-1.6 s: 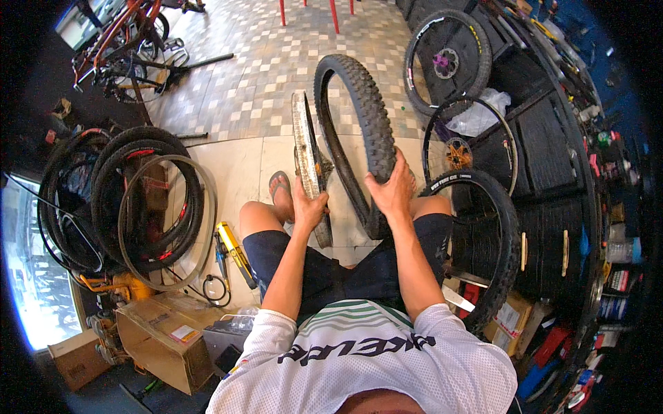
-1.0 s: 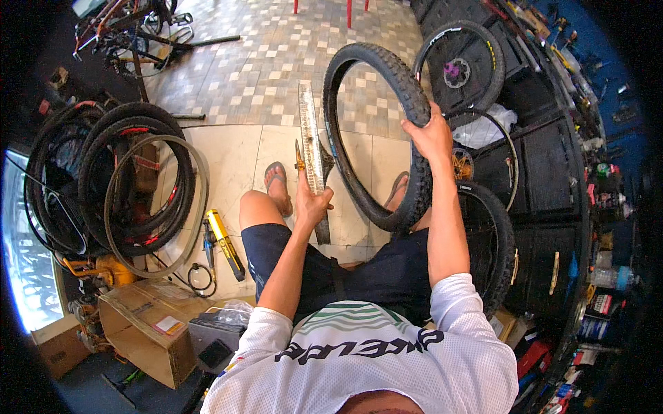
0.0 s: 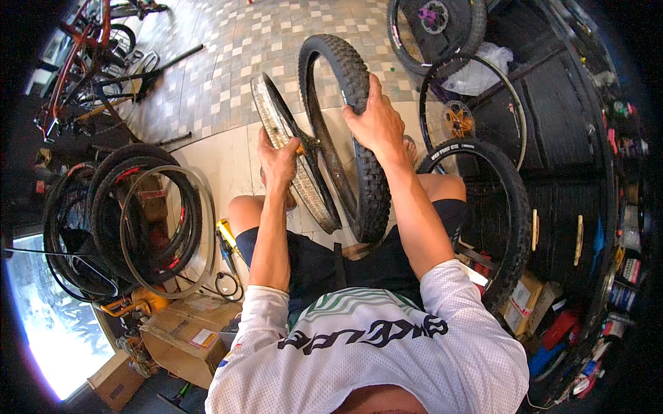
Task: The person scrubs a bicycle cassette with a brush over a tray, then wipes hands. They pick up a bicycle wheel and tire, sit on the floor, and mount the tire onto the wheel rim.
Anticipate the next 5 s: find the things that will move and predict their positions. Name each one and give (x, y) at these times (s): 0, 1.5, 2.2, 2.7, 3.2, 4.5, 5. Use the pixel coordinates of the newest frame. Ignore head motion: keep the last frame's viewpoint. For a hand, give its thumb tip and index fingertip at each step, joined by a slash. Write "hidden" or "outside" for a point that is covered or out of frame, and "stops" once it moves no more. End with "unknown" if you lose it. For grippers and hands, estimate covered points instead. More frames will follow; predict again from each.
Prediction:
spoked bicycle wheel with gold hub and cassette: (295, 151) (335, 144) (339, 155) (327, 158) (309, 158) (324, 159) (340, 147)
black knobby bicycle tire: (347, 137) (360, 138) (366, 149) (354, 150) (339, 162) (348, 159) (370, 145)
left hand: (295, 136)/(285, 125) (344, 118)/(349, 115) (361, 154)/(353, 143) (345, 164)/(341, 151) (310, 187)/(314, 201) (327, 189)/(328, 203) (354, 121)/(359, 131)
right hand: (347, 107)/(379, 76) (359, 108)/(387, 77) (361, 99)/(384, 79) (334, 101)/(362, 80) (327, 80)/(321, 82) (345, 70)/(330, 76) (403, 135)/(386, 134)

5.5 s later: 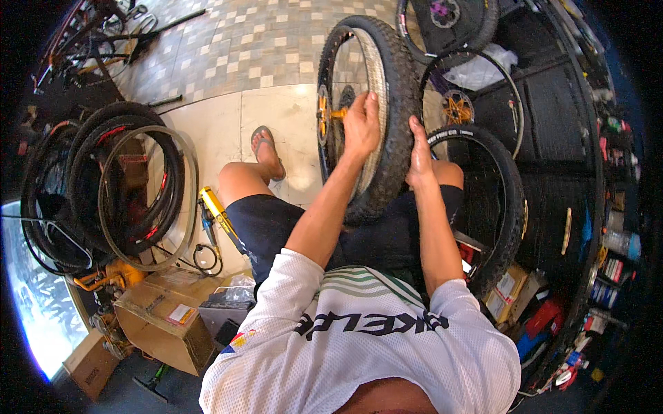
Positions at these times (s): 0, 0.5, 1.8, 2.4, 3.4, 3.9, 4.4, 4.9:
spoked bicycle wheel with gold hub and cassette: (348, 114) (336, 114) (333, 125) (340, 122) (344, 120) (346, 122) (344, 118) (344, 111)
black knobby bicycle tire: (377, 119) (373, 120) (366, 121) (369, 124) (370, 122) (372, 121) (367, 115) (357, 109)
left hand: (374, 94)/(371, 97) (339, 111)/(346, 110) (326, 101)/(332, 119) (333, 94)/(340, 109) (335, 94)/(337, 116) (341, 81)/(347, 93) (359, 79)/(366, 80) (365, 97)/(359, 80)
right hand: (414, 118)/(396, 115) (386, 90)/(413, 65) (367, 85)/(396, 56) (365, 95)/(395, 63) (362, 94)/(394, 63) (359, 92)/(398, 63) (371, 103)/(399, 70) (380, 83)/(399, 60)

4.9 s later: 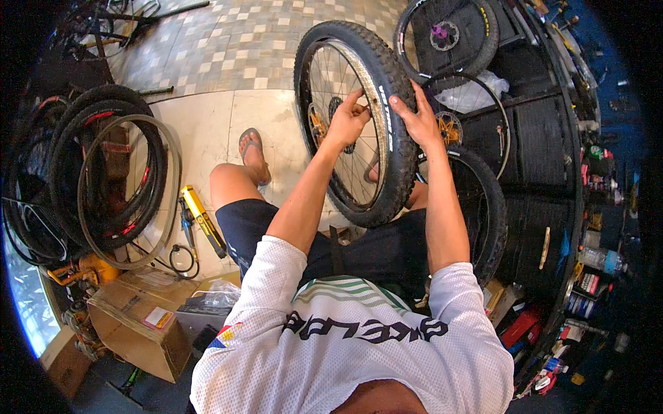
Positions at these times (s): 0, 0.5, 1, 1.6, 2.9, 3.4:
spoked bicycle wheel with gold hub and cassette: (344, 122) (341, 120) (337, 123) (332, 120) (422, 102) (400, 91)
black knobby bicycle tire: (360, 122) (361, 118) (354, 117) (347, 115) (464, 54) (474, 19)
left hand: (367, 112)/(362, 94) (372, 112)/(369, 93) (364, 120)/(360, 101) (358, 121)/(357, 104) outside unknown
right hand: (388, 100)/(406, 80) (380, 104)/(402, 77) (368, 104)/(389, 72) (363, 103)/(376, 66) (524, 176)/(535, 155) (522, 142)/(514, 111)

